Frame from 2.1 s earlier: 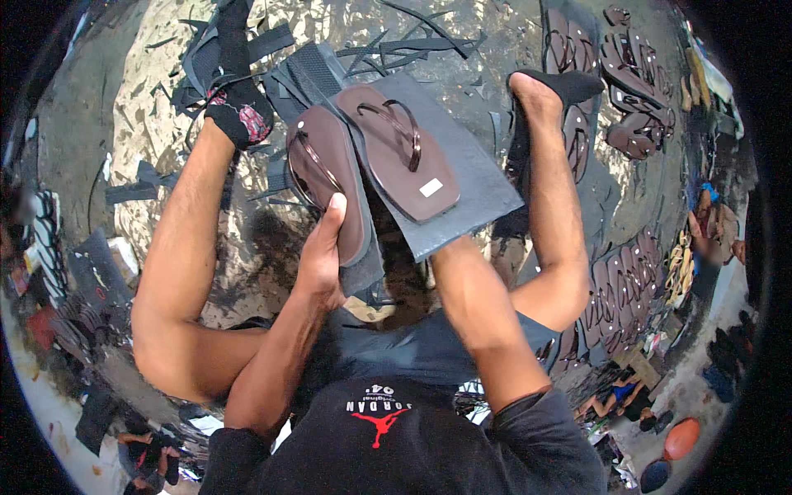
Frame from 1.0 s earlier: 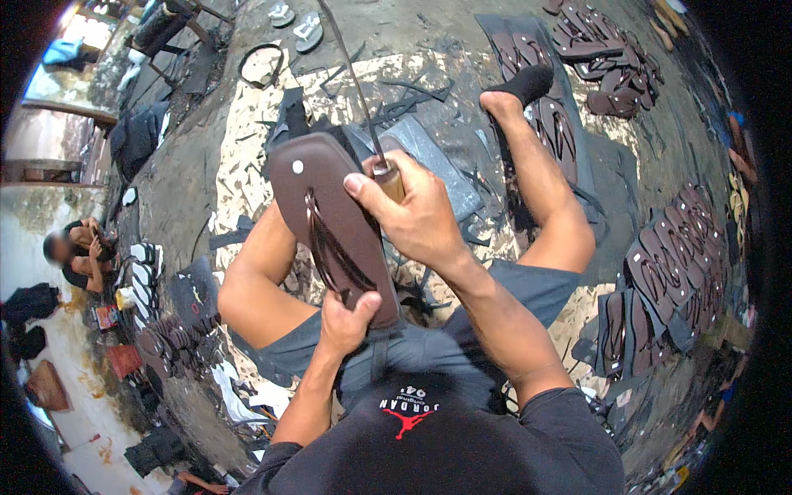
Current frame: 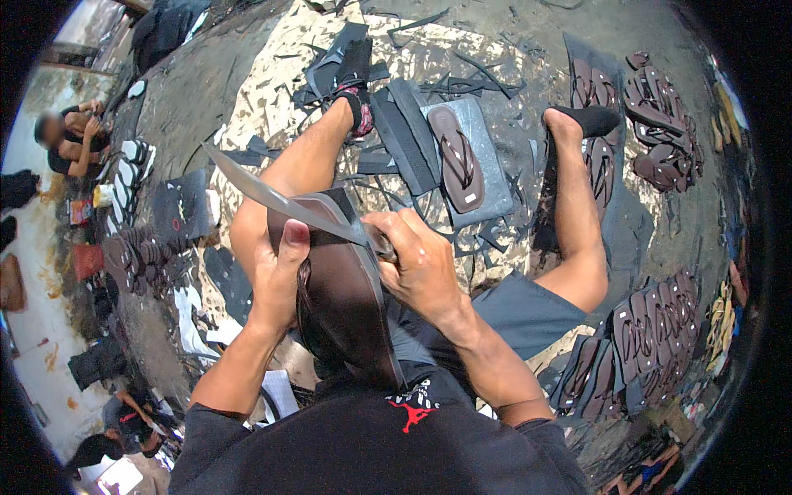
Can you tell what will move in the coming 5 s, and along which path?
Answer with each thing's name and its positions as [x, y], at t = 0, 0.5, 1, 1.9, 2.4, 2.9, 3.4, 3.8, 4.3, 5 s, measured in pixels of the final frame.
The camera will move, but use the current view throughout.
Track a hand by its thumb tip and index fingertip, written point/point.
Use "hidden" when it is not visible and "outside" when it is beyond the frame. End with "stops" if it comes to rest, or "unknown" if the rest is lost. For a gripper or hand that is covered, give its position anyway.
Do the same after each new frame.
brown flip-flop with round sticker: [340, 291] [342, 289] [408, 275] [356, 215] [338, 224] [333, 221] [333, 228] [341, 231] [339, 291] [359, 311]
long knife with wooden handle: [319, 218] [373, 237] [406, 94] [425, 243] [400, 280] [346, 215] [330, 200] [354, 59] [403, 228] [340, 252]
left hand: [294, 225]/[305, 206] [326, 243]/[345, 217] [314, 188]/[390, 178] [358, 246]/[381, 228] [339, 254]/[360, 238] [326, 255]/[359, 239] [328, 268]/[358, 256] [363, 284]/[366, 281] [331, 218]/[350, 220] [382, 296]/[389, 290]
right hand: [377, 253]/[369, 221] [442, 263]/[428, 226] [432, 177]/[438, 171] [434, 271]/[437, 242] [436, 315]/[433, 288] [384, 249]/[385, 227] [373, 228]/[372, 210] [334, 114]/[339, 118] [403, 261]/[407, 235] [416, 261]/[421, 250]

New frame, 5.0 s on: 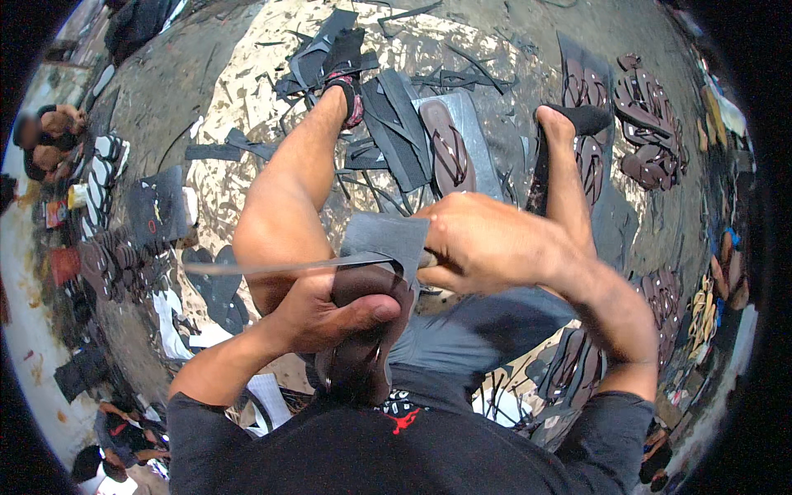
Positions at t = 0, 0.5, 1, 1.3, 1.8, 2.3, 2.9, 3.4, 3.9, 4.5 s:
brown flip-flop with round sticker: [365, 324] [375, 242] [351, 201] [448, 143] hidden hidden hidden hidden hidden hidden
brown flip-flop with rectangular sticker: [448, 148] [448, 148] [448, 148] [447, 147] [446, 144] [318, 140] [321, 223] [313, 228] [329, 250] [348, 312]
long knife with wooden handle: [340, 261] [511, 138] [403, 209] [484, 247] [480, 261] [475, 276] [335, 207] [295, 182] [298, 63] [380, 245]
wide gray rubber offcut: [479, 146] [479, 146] [479, 146] [479, 146] [478, 162] [390, 112] [390, 189] [376, 194] [429, 133] [429, 133]
left hand: [391, 309]/[395, 300] [185, 290]/[332, 184] [370, 221]/[368, 204] [382, 210]/[393, 194] [400, 194]/[400, 186] [310, 132]/[326, 126] [329, 237]/[327, 216] [324, 257]/[332, 232] [343, 293]/[324, 253] [320, 229]/[341, 217]
right hand: [423, 270]/[427, 257] [504, 217]/[508, 182] [399, 233]/[399, 203] [498, 180]/[474, 190] [437, 179]/[443, 165] [465, 276]/[475, 250] [398, 262]/[398, 233] [353, 218]/[353, 179] [293, 111]/[302, 106] [414, 276]/[417, 252]

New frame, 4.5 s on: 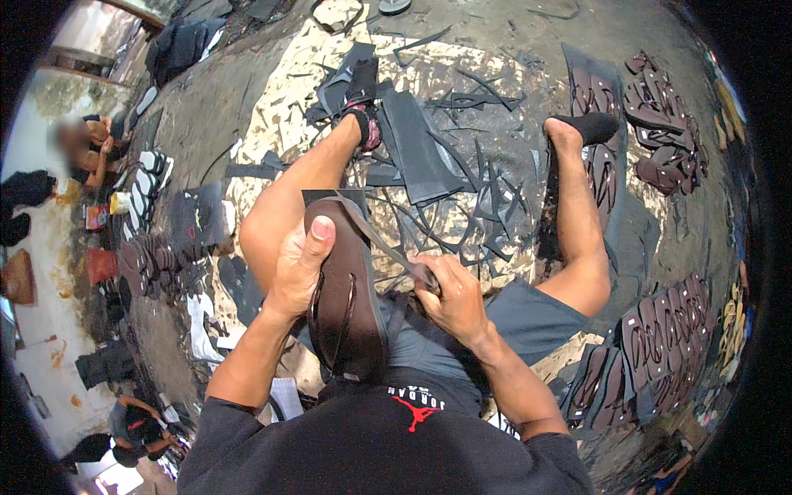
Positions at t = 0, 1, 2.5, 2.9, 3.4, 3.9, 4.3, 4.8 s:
brown flip-flop with rectangular sticker: [343, 291] [388, 317] [336, 197] [334, 200] [347, 215] [348, 262] [357, 282] [360, 304]
long knife with wooden handle: [386, 247] [354, 257] [425, 188] [357, 218] [340, 73] [386, 171] [358, 228] [312, 202]
left hand: [322, 220]/[346, 217] [405, 294]/[417, 284] [343, 221]/[359, 213] [339, 222]/[360, 213] [363, 242]/[350, 213] [304, 191]/[322, 186] [321, 221]/[328, 201] [353, 258]/[346, 232]
right hand: [418, 277]/[418, 253] [423, 264]/[413, 248] [408, 265]/[419, 242] [396, 253]/[391, 228] [336, 110]/[346, 104] [377, 249]/[385, 217] [401, 263]/[393, 234] [384, 253]/[389, 232]

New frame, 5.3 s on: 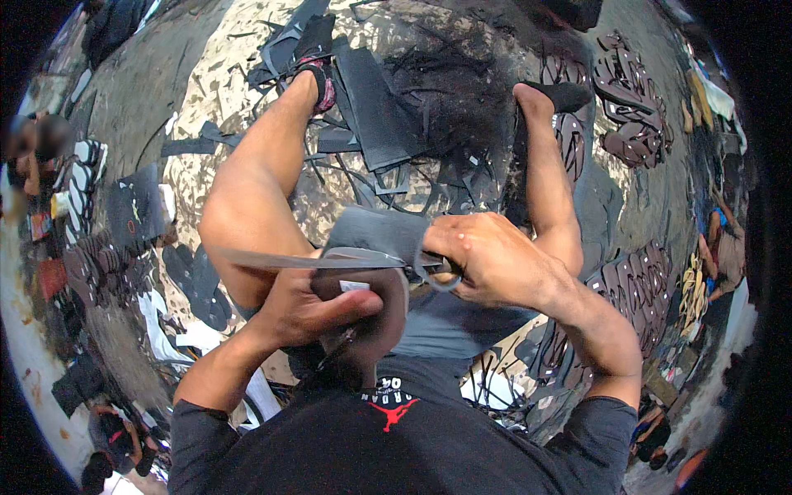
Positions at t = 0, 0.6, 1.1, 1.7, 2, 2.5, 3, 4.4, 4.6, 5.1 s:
brown flip-flop with rectangular sticker: [363, 324] [393, 330] [314, 142] [304, 211] [356, 190] hidden hidden hidden hidden hidden
long knife with wooden handle: [353, 262] [359, 268] [382, 215] [338, 185] [403, 174] [597, 219] hidden hidden hidden hidden
basin of paper-wrapped packets: hidden [468, 61] [468, 61] [468, 61] [468, 61] [468, 61] [456, 60] outside stops
black plastic bag: hidden hidden [578, 80] [578, 80] [578, 80] [578, 80] [578, 80] [522, 36] [530, 32] outside
left hand: [375, 306]/[376, 273] [422, 324]/[404, 299] [303, 217]/[325, 169] [305, 249]/[310, 225] [330, 219]/[349, 206] [339, 214]/[347, 207] [404, 97]/[384, 91] [385, 23]/[378, 13] [297, 42]/[300, 36] [243, 63]/[246, 59]
right hand: [442, 280]/[425, 252] [444, 277]/[421, 261] [405, 258]/[405, 213] [343, 204]/[346, 176] [390, 218]/[382, 222] [585, 239]/[613, 230] [497, 125]/[502, 122] [526, 7]/outside outside outside

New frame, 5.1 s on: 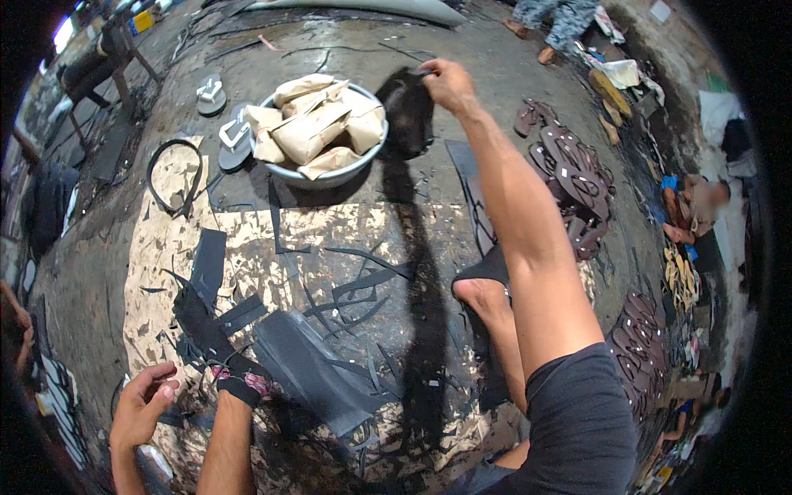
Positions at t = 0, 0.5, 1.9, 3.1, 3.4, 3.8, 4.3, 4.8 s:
black plastic bag: [406, 114] [430, 131] stops
rubber sheet with a row of brown flip-flops: [634, 346] [627, 369] [663, 406] [396, 391] [383, 367] [395, 394] [409, 377] [421, 399]
left hand: [172, 391]/[171, 369] [164, 474]/[160, 430] outside/[388, 486] [384, 476]/[370, 453] [353, 396]/[348, 376] [385, 443]/[384, 421] [418, 291]/[411, 270] [394, 376]/[386, 348]
right hand: [425, 80]/[425, 69] [622, 396]/[626, 391] unknown

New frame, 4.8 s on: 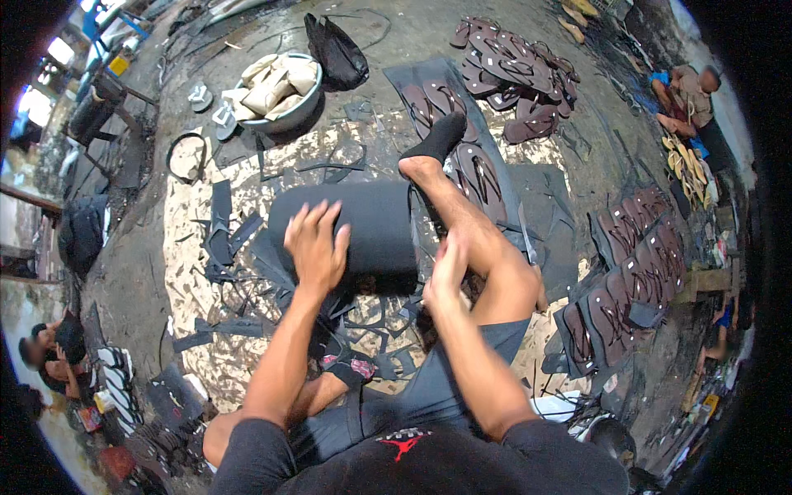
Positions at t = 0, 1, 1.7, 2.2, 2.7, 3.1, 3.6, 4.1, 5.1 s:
long knife with wooden handle: [530, 254] [531, 252] [483, 320] [406, 329] [360, 324] [313, 316] [242, 301] [329, 380] [319, 271]
rubber sheet with a row of brown flip-flops: [349, 235] [466, 239] [444, 247] [432, 252] [413, 243] [398, 237] [413, 260] stops
brown flip-flop with round sticker: hidden [358, 280] [354, 279] [340, 294] [322, 300] [316, 311] [284, 415] [305, 435] [240, 409]
left hand: [340, 231]/[329, 209] [351, 306]/[354, 298] [347, 303]/[359, 289] [331, 317]/[341, 306] [319, 321]/[327, 312] [310, 333]/[324, 326] [258, 454]/[256, 411] [268, 421]/[269, 401] [293, 409]/[258, 360]
right hand: [442, 223]/[440, 219] [531, 260]/[542, 258] [485, 351]/[485, 333] [402, 341]/[416, 331] [377, 314]/[365, 297] [323, 258]/[322, 245] [263, 375]/[260, 352] [367, 384]/[349, 371] [307, 334]/[309, 315]

